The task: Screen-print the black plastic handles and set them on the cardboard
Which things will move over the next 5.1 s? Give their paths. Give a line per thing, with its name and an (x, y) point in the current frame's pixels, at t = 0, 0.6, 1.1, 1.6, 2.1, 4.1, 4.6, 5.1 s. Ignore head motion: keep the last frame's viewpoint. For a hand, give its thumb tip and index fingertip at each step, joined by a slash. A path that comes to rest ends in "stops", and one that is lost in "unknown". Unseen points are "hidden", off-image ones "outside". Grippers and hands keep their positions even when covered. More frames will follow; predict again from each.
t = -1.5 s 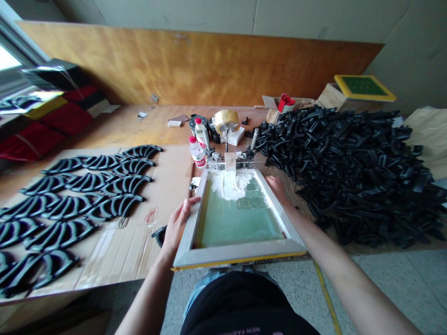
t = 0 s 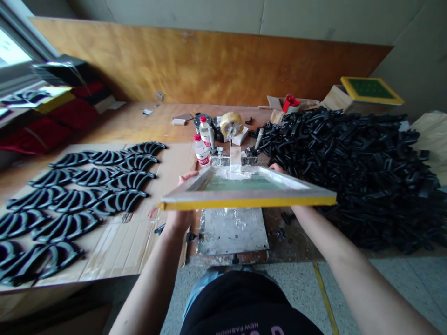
screen-printing frame with green mesh: (241, 186) (241, 170) (241, 170) (240, 201) (237, 214) (232, 172) (232, 172) (239, 170)
small wooden squeegee: (235, 156) (235, 156) (235, 156) (235, 156) (234, 184) (236, 153) stops
black plastic handle: hidden (253, 205) (254, 195) hidden hidden hidden (149, 248) (149, 248)
black plastic handle: hidden hidden hidden hidden hidden (305, 195) (259, 195) (235, 194)
left hand: (183, 177)/(199, 176) (187, 227)/(195, 237) (172, 207)/(174, 214) (186, 185)/(202, 188) (208, 214)/(205, 207) unknown
right hand: (262, 172)/(262, 168) (260, 215)/(249, 212) (258, 202)/(254, 197) (257, 184)/(254, 182) (237, 188)/(235, 188) (303, 197)/(307, 196) (260, 198)/(257, 196) (230, 201)/(225, 190)

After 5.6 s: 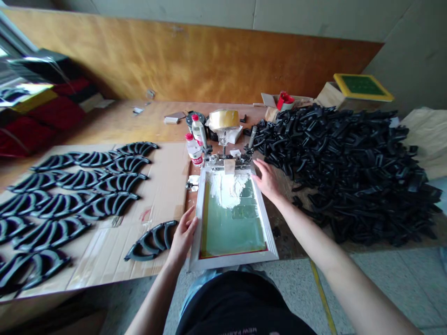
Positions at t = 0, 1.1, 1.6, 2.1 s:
screen-printing frame with green mesh: (232, 216) (232, 215) (238, 167) (238, 167)
small wooden squeegee: (229, 167) (228, 166) (228, 150) (228, 150)
nested bunch of black handles: (152, 242) (152, 242) (152, 242) (138, 247)
black plastic handle: (137, 253) (137, 253) (137, 253) (123, 261)
black plastic handle: hidden hidden (231, 195) (163, 236)
left hand: (198, 217)/(195, 208) (187, 207)/(194, 203) (192, 184)/(199, 181) (138, 257)/(153, 264)
right hand: (253, 175)/(252, 163) (230, 167)/(227, 153) (238, 199)/(237, 196) (162, 253)/(167, 243)

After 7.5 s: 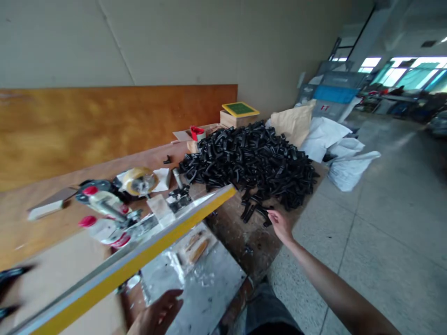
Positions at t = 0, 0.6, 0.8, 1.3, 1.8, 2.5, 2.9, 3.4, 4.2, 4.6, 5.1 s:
loose bunch of black handles: hidden (289, 205) (289, 205) (289, 205) (296, 203) (293, 199) (282, 199) (252, 192) (251, 197) stops
right hand: (271, 215)/(268, 212) (318, 184)/(315, 187) unknown

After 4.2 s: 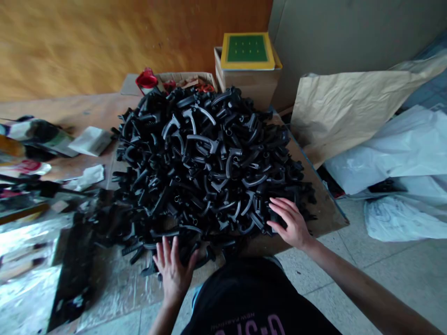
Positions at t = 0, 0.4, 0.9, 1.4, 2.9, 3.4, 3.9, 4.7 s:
left hand: (195, 249)/(175, 235) (197, 230)/(191, 212) (183, 222)/(180, 205) (188, 262)/(188, 249) unknown
right hand: (266, 222)/(264, 206) (242, 222)/(232, 215) (179, 208)/(171, 207) (257, 206)/(246, 206) unknown

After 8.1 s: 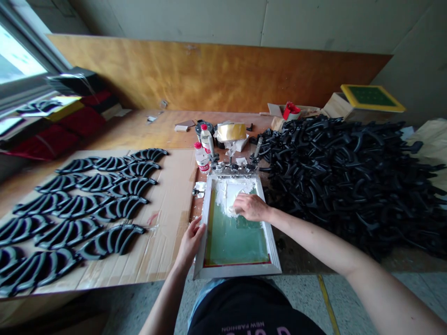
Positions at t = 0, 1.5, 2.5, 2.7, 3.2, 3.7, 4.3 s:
screen-printing frame with green mesh: (236, 225) (224, 181) (236, 222) (236, 221) (236, 223) (225, 206) (211, 184)
small wooden squeegee: (235, 207) (237, 160) (236, 180) (235, 199) (236, 209) (236, 162) (236, 162)
black plastic handle: hidden (270, 196) hidden hidden hidden (240, 204) (229, 224)
left hand: (205, 224)/(203, 218) (179, 216)/(179, 223) (209, 222)/(204, 213) stops
right hand: (235, 209)/(233, 207) (266, 203)/(264, 195) (236, 185)/(235, 180) (238, 199)/(236, 200) (236, 209)/(233, 209) (268, 178)/(265, 174) (232, 232)/(230, 233)

